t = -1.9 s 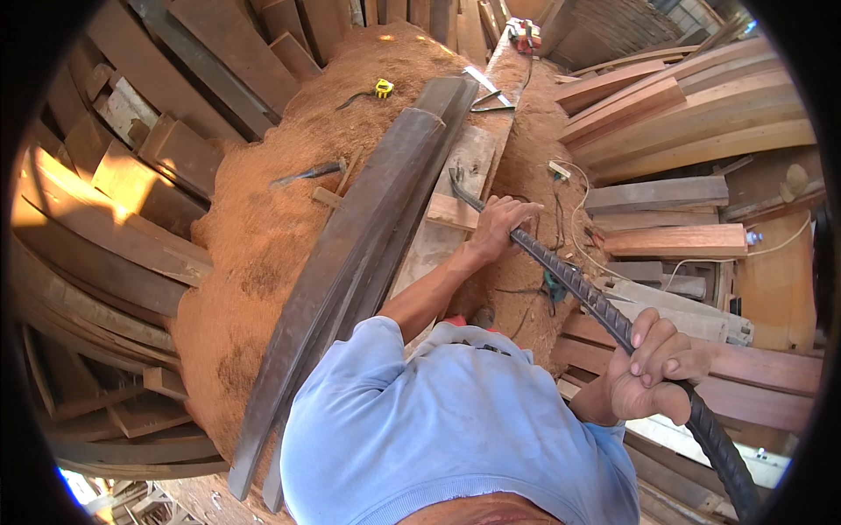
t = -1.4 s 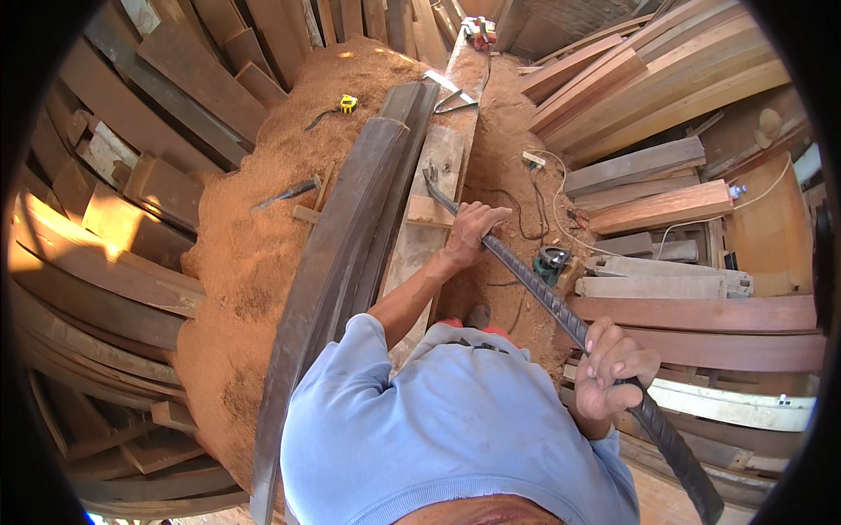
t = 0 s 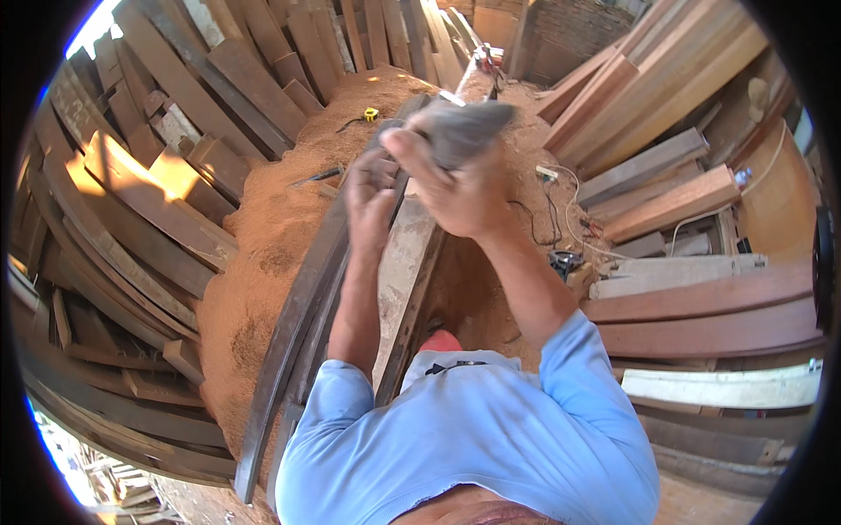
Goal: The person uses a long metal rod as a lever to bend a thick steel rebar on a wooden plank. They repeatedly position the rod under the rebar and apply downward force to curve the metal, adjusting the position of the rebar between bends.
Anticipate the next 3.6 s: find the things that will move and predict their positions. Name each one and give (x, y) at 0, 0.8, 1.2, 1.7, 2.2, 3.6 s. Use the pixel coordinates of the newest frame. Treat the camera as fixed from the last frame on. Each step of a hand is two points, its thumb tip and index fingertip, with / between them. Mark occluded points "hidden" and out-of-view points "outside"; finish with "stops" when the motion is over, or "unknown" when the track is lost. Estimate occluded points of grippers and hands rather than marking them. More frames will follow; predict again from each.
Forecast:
long ribbed steel crowbar: (427, 135) (255, 148) (346, 268) (358, 276) (351, 301) (351, 306)
left hand: (395, 190)/(378, 149) (281, 131)/(279, 133) (344, 364)/(334, 353) (335, 368)/(329, 362) (300, 370)/(292, 366) (343, 388)/(330, 377)
right hand: (388, 147)/(407, 147) (271, 171)/(278, 149) (314, 332)/(318, 316) (336, 359)/(327, 344) (320, 345)/(315, 348) (332, 371)/(335, 364)

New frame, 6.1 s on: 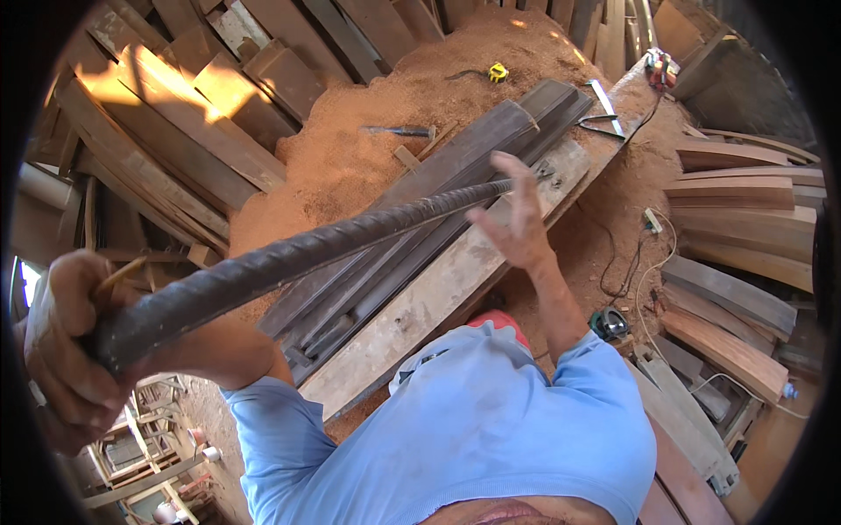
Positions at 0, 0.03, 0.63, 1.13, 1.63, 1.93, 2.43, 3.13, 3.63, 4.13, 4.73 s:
long ribbed steel crowbar: (374, 226) (364, 233) (346, 299) (339, 405) (365, 357) (338, 406) (313, 450) (309, 414) (339, 407) (374, 367) (391, 338)
left hand: (51, 402)/(67, 396) (51, 405)/(67, 393) (89, 478)/(128, 492) outside/(247, 521) unknown
right hand: (463, 215)/(490, 166) (438, 227)/(458, 170) (423, 200)/(433, 201) (389, 280)/(413, 281) (398, 218)/(422, 211) (368, 306)/(395, 310) (320, 357)/(318, 351) (307, 368)/(327, 380) (332, 393)/(335, 393) (318, 384)/(328, 391) (438, 302)/(433, 300)

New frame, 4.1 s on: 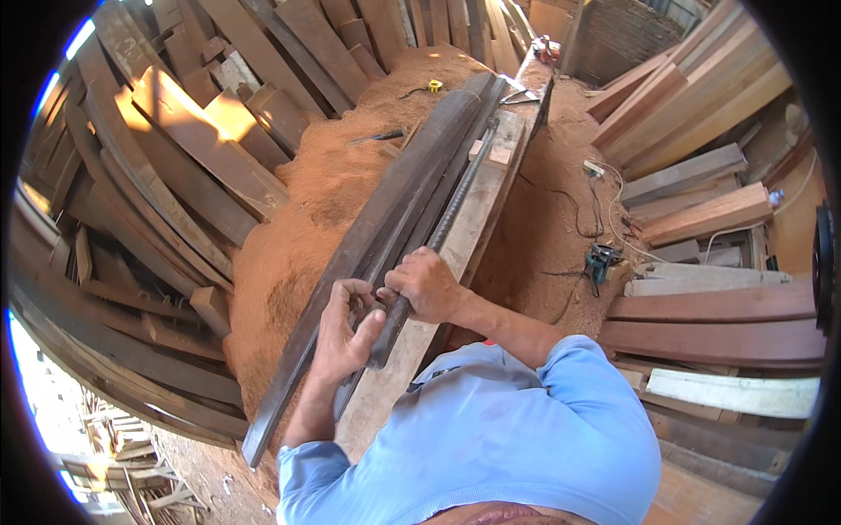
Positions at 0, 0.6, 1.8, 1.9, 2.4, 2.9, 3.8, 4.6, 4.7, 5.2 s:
long ribbed steel crowbar: (440, 234) (440, 231) (449, 246) (453, 230) (431, 232) (437, 240) (428, 224) (432, 247) (425, 243) (433, 246)
left hand: (378, 316)/(368, 302) (396, 359)/(392, 366) (410, 380)/(387, 369) (404, 393)/(384, 382) (399, 345)/(371, 329) (399, 360)/(379, 348) (391, 331)/(368, 315) (379, 361)/(369, 346) (374, 358)/(364, 344) (388, 360)/(375, 349)
right hand: (386, 297)/(399, 295) (462, 208)/(456, 217) (441, 222)/(438, 232) (441, 239)/(439, 255) (426, 204)/(434, 220) (421, 231)/(424, 246) (428, 198)/(432, 214) (412, 248)/(415, 262) (409, 245)/(410, 259) (419, 242)/(419, 254)

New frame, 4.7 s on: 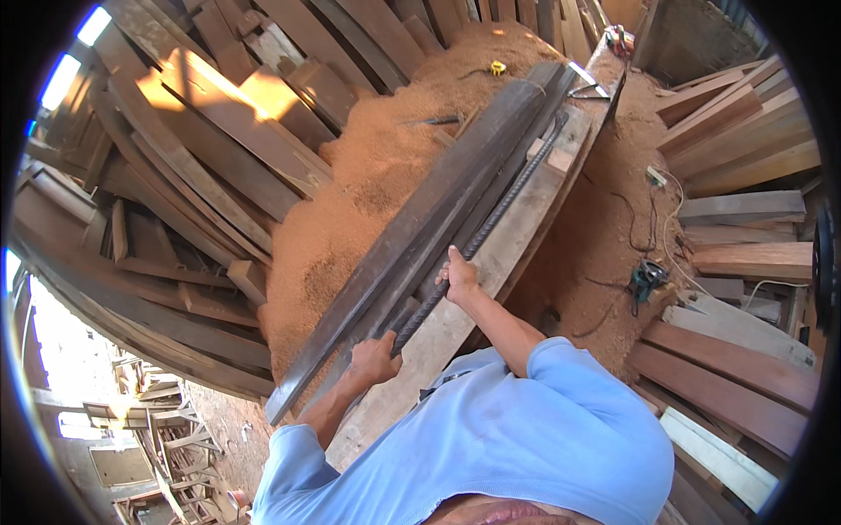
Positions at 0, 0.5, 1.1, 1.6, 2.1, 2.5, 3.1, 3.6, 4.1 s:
long ribbed steel crowbar: (469, 251) (476, 256) (499, 253) (508, 260) (497, 260) (484, 277) (463, 250) (417, 248) (431, 271)
left hand: (400, 360)/(392, 344) (412, 366)/(402, 351) (442, 378)/(433, 367) (431, 393)/(428, 389) (488, 279)/(488, 283) (489, 289)/(484, 297) (457, 268)/(463, 283) (349, 94)/(389, 89) (326, 74)/(328, 72)
right hand: (453, 247)/(452, 263) (463, 246)/(461, 260) (488, 251)/(486, 263) (493, 261)/(490, 271) (464, 311)/(464, 310) (452, 325)/(450, 325) (438, 319)/(434, 324) (409, 354)/(415, 362) (417, 354)/(421, 362)

